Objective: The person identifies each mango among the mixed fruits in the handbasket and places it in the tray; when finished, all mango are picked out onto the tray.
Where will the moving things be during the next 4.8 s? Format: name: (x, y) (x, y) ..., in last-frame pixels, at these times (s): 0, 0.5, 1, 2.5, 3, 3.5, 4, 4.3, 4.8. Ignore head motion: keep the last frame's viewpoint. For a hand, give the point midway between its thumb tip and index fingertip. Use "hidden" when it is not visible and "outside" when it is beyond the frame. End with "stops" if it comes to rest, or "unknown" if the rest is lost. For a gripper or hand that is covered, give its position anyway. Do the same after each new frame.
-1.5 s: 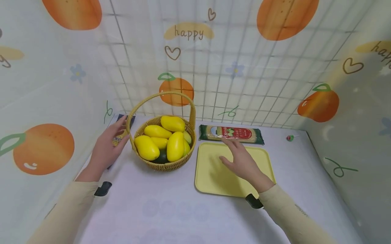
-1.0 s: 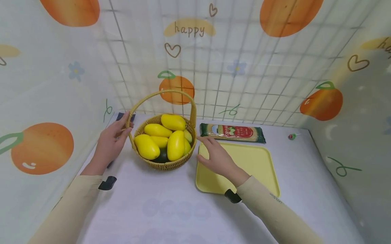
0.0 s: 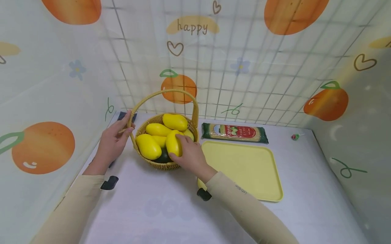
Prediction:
yellow mango: (174, 144) (174, 143) (191, 142) (213, 151) stops
right hand: (172, 144) (172, 144) (188, 144) (212, 150) (210, 145) (185, 141) (152, 146) (144, 147) (146, 148)

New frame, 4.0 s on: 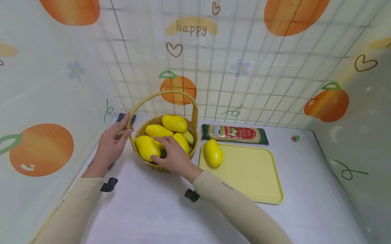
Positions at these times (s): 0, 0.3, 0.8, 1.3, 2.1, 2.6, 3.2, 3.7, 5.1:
yellow mango: (147, 148) (147, 147) (147, 148) (157, 149) (215, 150) (240, 154) stops
right hand: (152, 148) (143, 149) (145, 150) (155, 150) (214, 153) (239, 155) (242, 155) (242, 155) (188, 132)

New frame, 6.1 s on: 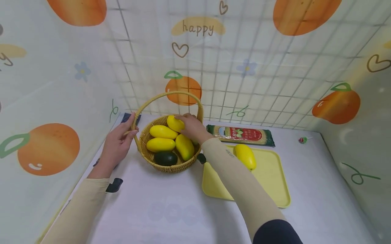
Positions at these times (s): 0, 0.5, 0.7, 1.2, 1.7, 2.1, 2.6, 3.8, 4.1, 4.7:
yellow mango: (177, 123) (178, 124) (178, 125) (182, 131) (209, 140) (245, 151) (272, 160) stops
right hand: (176, 124) (178, 125) (178, 126) (182, 132) (209, 142) (246, 153) (271, 161) (267, 155) (252, 153) (202, 147)

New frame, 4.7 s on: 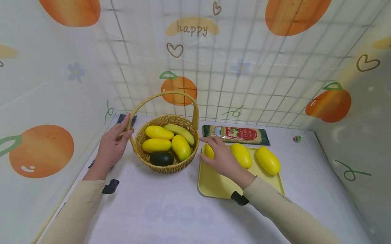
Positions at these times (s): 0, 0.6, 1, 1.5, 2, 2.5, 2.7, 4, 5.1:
yellow mango with green tip: (181, 147) (179, 146) (178, 145) (176, 142) (189, 138) (214, 168) (214, 175) (209, 179) (209, 179)
right hand: (198, 147) (174, 144) (173, 145) (173, 141) (186, 139) (208, 169) (208, 176) (185, 147) (153, 142)

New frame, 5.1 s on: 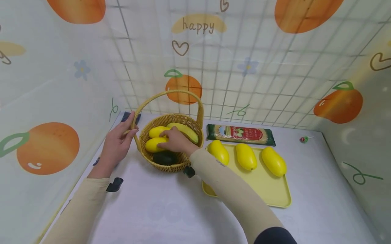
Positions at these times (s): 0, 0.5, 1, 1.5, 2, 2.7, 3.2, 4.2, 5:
yellow mango: (159, 144) (157, 147) (168, 142) (221, 155) (248, 179) (250, 184) (250, 188) stops
yellow mango: (159, 132) (159, 132) (159, 132) (159, 132) (159, 132) (159, 132) (159, 132) (159, 136) (159, 142)
right hand: (157, 141) (151, 145) (165, 142) (216, 154) (243, 177) (247, 180) (222, 157) (161, 136) (161, 141)

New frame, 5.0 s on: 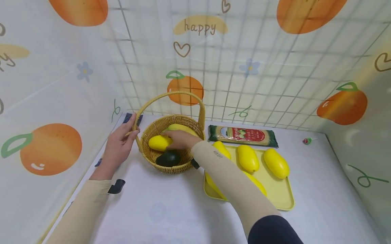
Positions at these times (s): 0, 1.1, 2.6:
yellow mango: (161, 143) (173, 140) (278, 187)
right hand: (162, 142) (174, 139) (275, 187)

